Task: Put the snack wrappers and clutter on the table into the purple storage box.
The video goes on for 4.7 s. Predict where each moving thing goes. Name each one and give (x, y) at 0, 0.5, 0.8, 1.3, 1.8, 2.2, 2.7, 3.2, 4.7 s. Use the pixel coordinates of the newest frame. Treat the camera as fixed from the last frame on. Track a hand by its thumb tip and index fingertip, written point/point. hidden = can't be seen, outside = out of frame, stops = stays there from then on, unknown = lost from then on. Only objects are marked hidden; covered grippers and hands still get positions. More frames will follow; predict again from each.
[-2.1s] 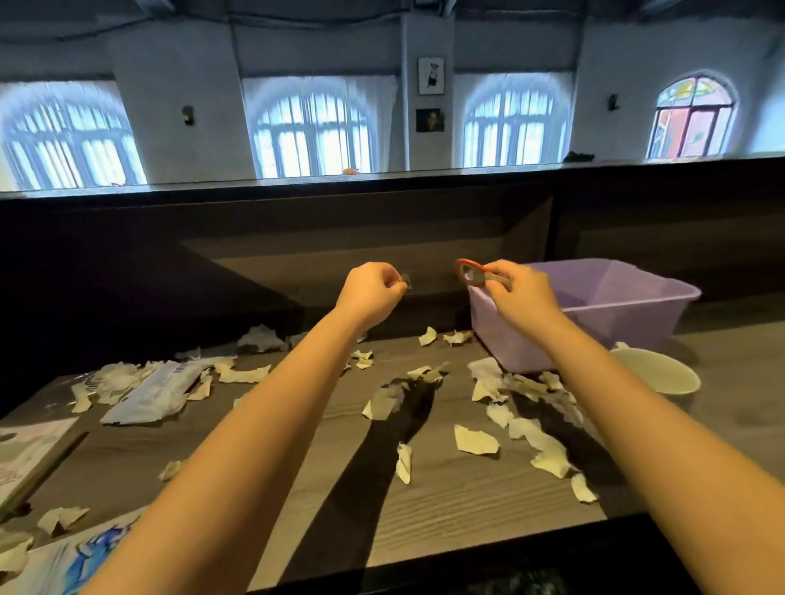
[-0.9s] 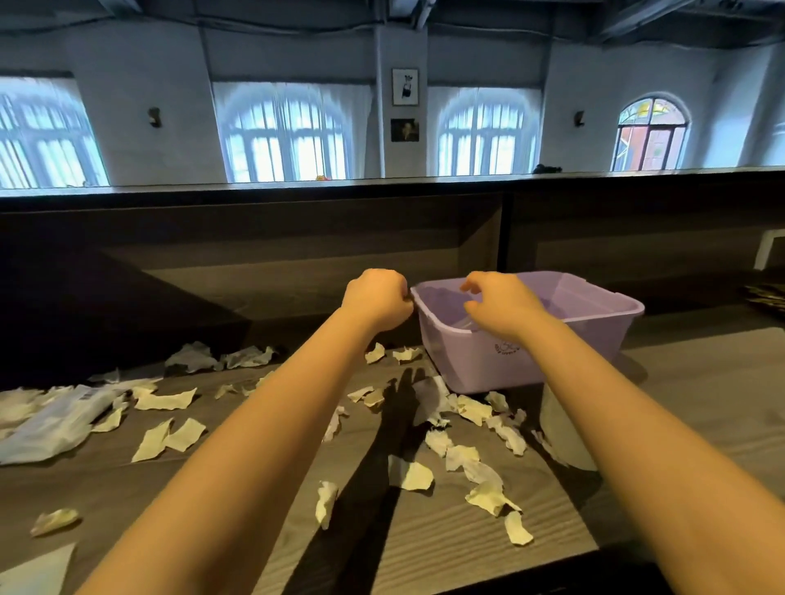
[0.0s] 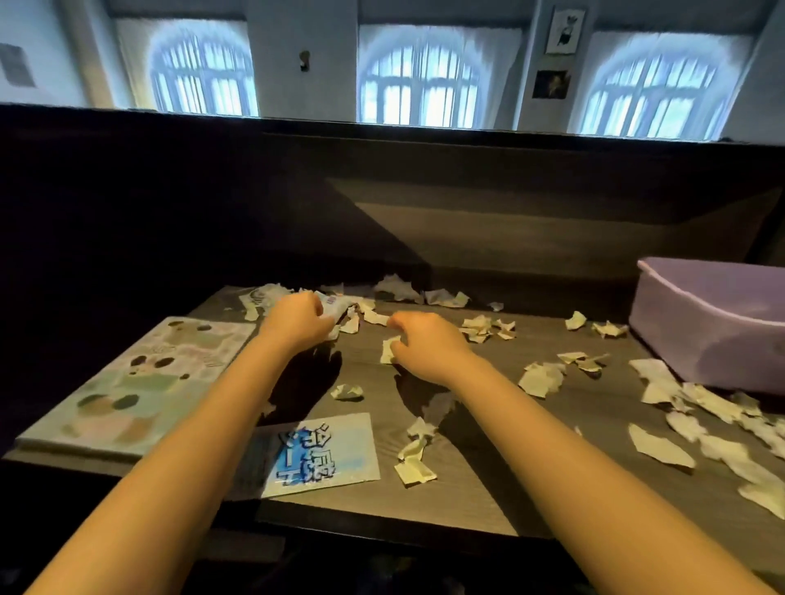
white tissue pack: (331, 305) (322, 314) (351, 300) (341, 277) (319, 261) (322, 268) (363, 254) (511, 253) hidden
clear printed plastic wrapper: (267, 296) (267, 296) (267, 296) (267, 296) (267, 296) (265, 291) (252, 251) (398, 265) (767, 284)
left hand: (328, 318)/(322, 324) (324, 321)/(290, 307) (332, 302)/(330, 291) (280, 270)/(269, 260) (255, 298)/(232, 290) (263, 309)/(244, 304) (245, 262)/(239, 269) (386, 269)/(378, 276) (728, 265)/(733, 252)
right hand: (396, 337)/(386, 320) (357, 343)/(352, 334) (374, 305)/(373, 259) (358, 288)/(365, 273) (334, 270)/(339, 255) (335, 276)/(341, 264) (374, 267)/(386, 259) (516, 276)/(530, 265) outside

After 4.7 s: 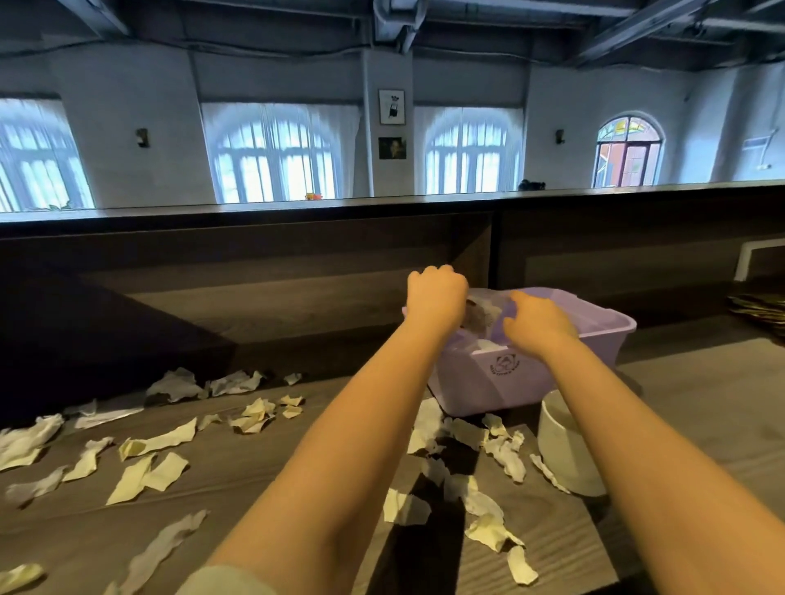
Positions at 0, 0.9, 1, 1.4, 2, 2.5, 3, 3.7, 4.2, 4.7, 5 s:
narrow translucent wrapper: (110, 411) (110, 411) (110, 411) (110, 411) (122, 419) (119, 422) (33, 413) outside (150, 360) (373, 273) (433, 271)
blue and white cooling sheet packet: outside outside outside outside outside outside outside (129, 491) (275, 346) (463, 287) (485, 298)
left hand: (446, 304)/(451, 291) (210, 381)/(207, 371) (160, 402)/(159, 392) (58, 434)/(72, 423) (127, 425)/(103, 429) (89, 438)/(84, 435) outside/(2, 441) outside (138, 367)/(136, 391) (350, 286)/(349, 284) (407, 279)/(405, 275)
right hand: (512, 317)/(511, 294) (271, 365)/(272, 347) (232, 380)/(232, 363) (152, 417)/(152, 405) (169, 416)/(160, 420) (45, 509)/(35, 500) outside (51, 505)/(65, 485) (254, 343)/(260, 336) (472, 263)/(465, 261) (510, 295)/(497, 285)

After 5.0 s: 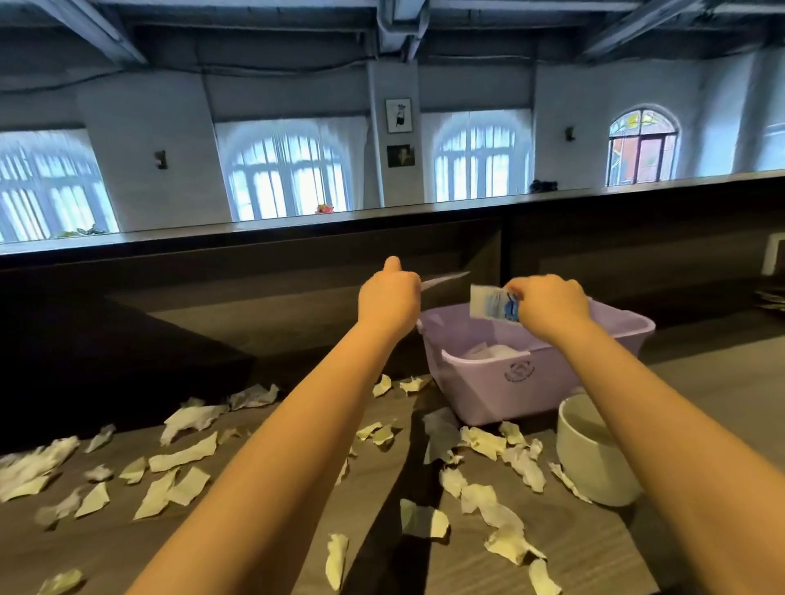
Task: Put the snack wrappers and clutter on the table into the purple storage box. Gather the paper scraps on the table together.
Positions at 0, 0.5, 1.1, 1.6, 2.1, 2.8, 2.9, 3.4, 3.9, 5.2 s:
pile of torn paper scraps: (386, 448) (386, 448) (386, 448) (386, 448) (338, 469) (361, 470) (367, 467) (354, 471) (361, 471) (361, 471)
left hand: (417, 289)/(415, 284) (450, 336)/(453, 311) (356, 395)/(350, 380) (339, 541)/(321, 484) (312, 496)/(309, 455) (329, 498)/(322, 460) (329, 499)/(323, 461) (325, 495)/(317, 459) (333, 503)/(329, 466) (337, 511)/(329, 465)
right hand: (522, 301)/(508, 291) (526, 304)/(516, 287) (408, 378)/(404, 353) (447, 517)/(460, 475) (351, 493)/(364, 455) (463, 461)/(499, 439) (441, 467)/(471, 440) (395, 465)/(406, 434) (470, 481)/(501, 461) (545, 504)/(527, 484)

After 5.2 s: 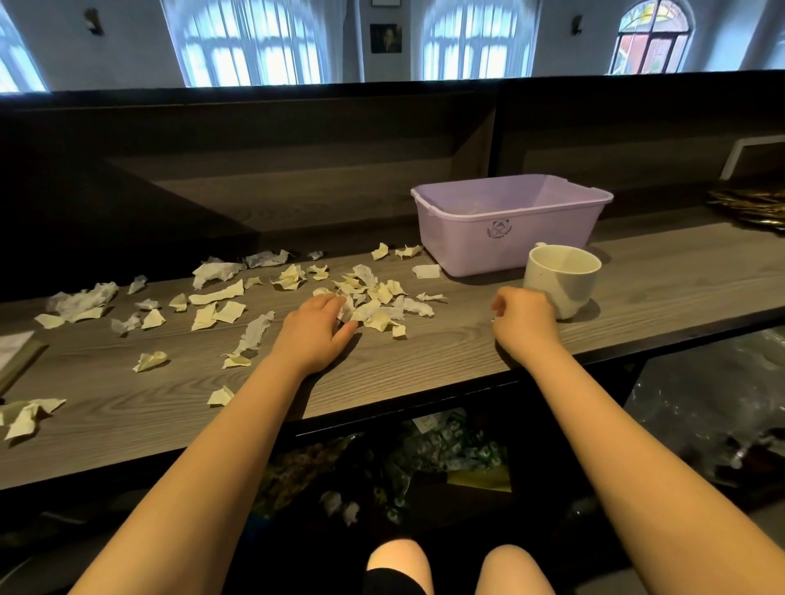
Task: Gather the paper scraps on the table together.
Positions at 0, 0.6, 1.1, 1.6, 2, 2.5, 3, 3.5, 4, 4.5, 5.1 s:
pile of torn paper scraps: (372, 301) (374, 297) (367, 314) (351, 318) (346, 304) (293, 307) (274, 320) (284, 309) (252, 326) (252, 333) (251, 340)
left hand: (356, 320)/(345, 295) (352, 303)/(340, 281) (332, 264)/(315, 249) (294, 282)/(292, 283) (300, 300)/(294, 283) (258, 338)/(251, 332) (137, 339)/(137, 329) (120, 366)/(103, 344) (114, 287)/(96, 277) (146, 282)/(139, 270) (146, 297)/(166, 296)
right hand: (508, 316)/(497, 306) (425, 273)/(429, 257) (383, 260)/(401, 238) (320, 271)/(320, 268) (360, 271)/(368, 258) (310, 326)/(326, 304) (192, 432)/(188, 355) (167, 365)/(166, 331) (189, 286)/(200, 266) (173, 285)/(189, 266) (182, 296)/(178, 285)

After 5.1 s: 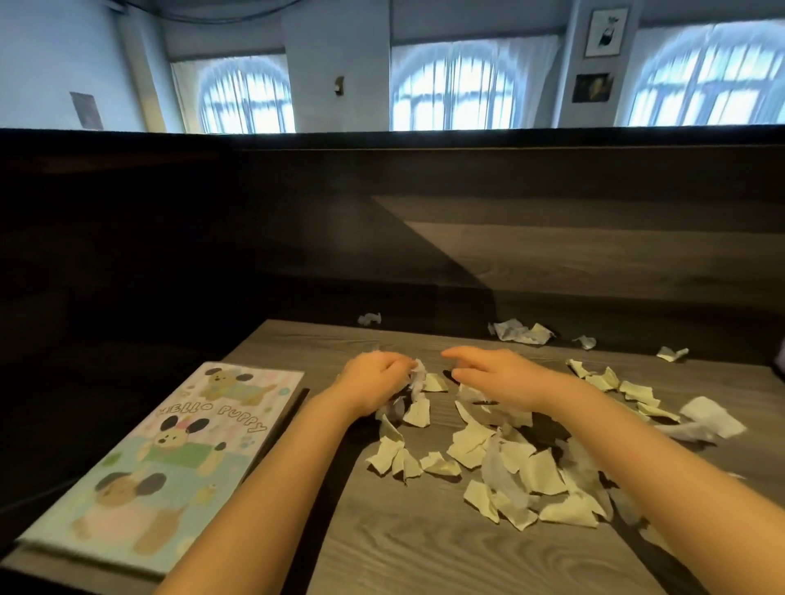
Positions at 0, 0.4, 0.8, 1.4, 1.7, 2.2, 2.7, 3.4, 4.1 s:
pile of torn paper scraps: (509, 448) (512, 444) (497, 441) (522, 455) (547, 453) (555, 457) (574, 451) (588, 449) (580, 460)
left hand: (406, 359)/(417, 358) (400, 327)/(384, 306) (412, 329)/(391, 319) (468, 362)/(461, 350) (570, 354)/(554, 329) (635, 368)/(607, 357) (619, 373)/(597, 356) (611, 502)/(551, 444) (559, 455)/(557, 496)
right hand: (448, 371)/(436, 351) (472, 338)/(468, 314) (492, 334)/(500, 317) (521, 358)/(513, 345) (636, 356)/(635, 332) (670, 371)/(650, 359) (686, 397)/(663, 368) (656, 521)/(662, 467) (680, 483)/(693, 513)

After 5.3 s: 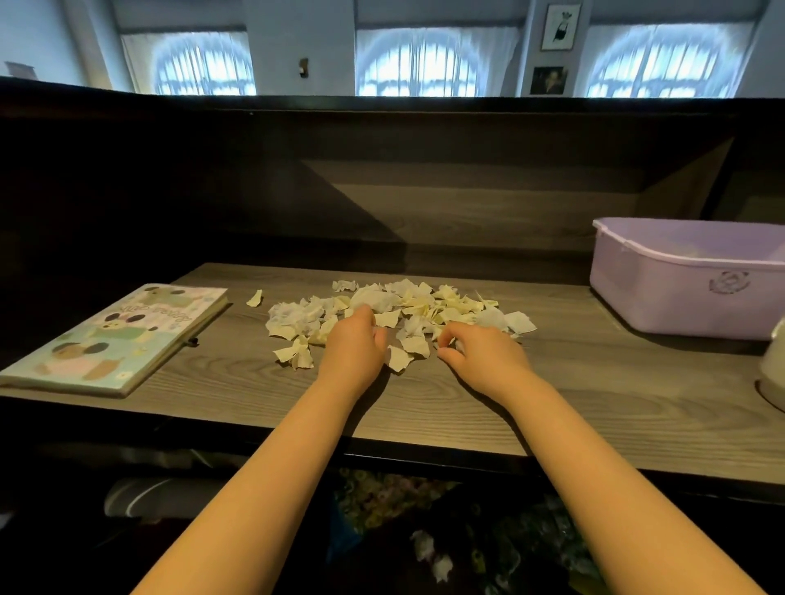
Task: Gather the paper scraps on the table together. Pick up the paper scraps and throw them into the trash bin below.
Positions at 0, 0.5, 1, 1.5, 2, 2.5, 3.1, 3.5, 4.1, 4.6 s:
handful of paper scraps: (396, 357) (410, 367) (393, 378) (370, 391) (340, 410) (161, 580) outside outside stops
handful of paper scraps: (451, 342) (468, 339) (478, 331) (481, 322) (447, 380) (220, 586) hidden hidden outside outside
left hand: (376, 320)/(374, 326) (410, 349)/(393, 350) (428, 357)/(393, 345) (384, 318)/(378, 346) (341, 332)/(330, 372) (166, 517)/(147, 563) outside outside outside outside
right hand: (436, 343)/(437, 342) (454, 333)/(449, 336) (463, 322)/(459, 328) (468, 308)/(461, 318) (447, 338)/(441, 348) (238, 559)/(231, 583) outside outside outside outside

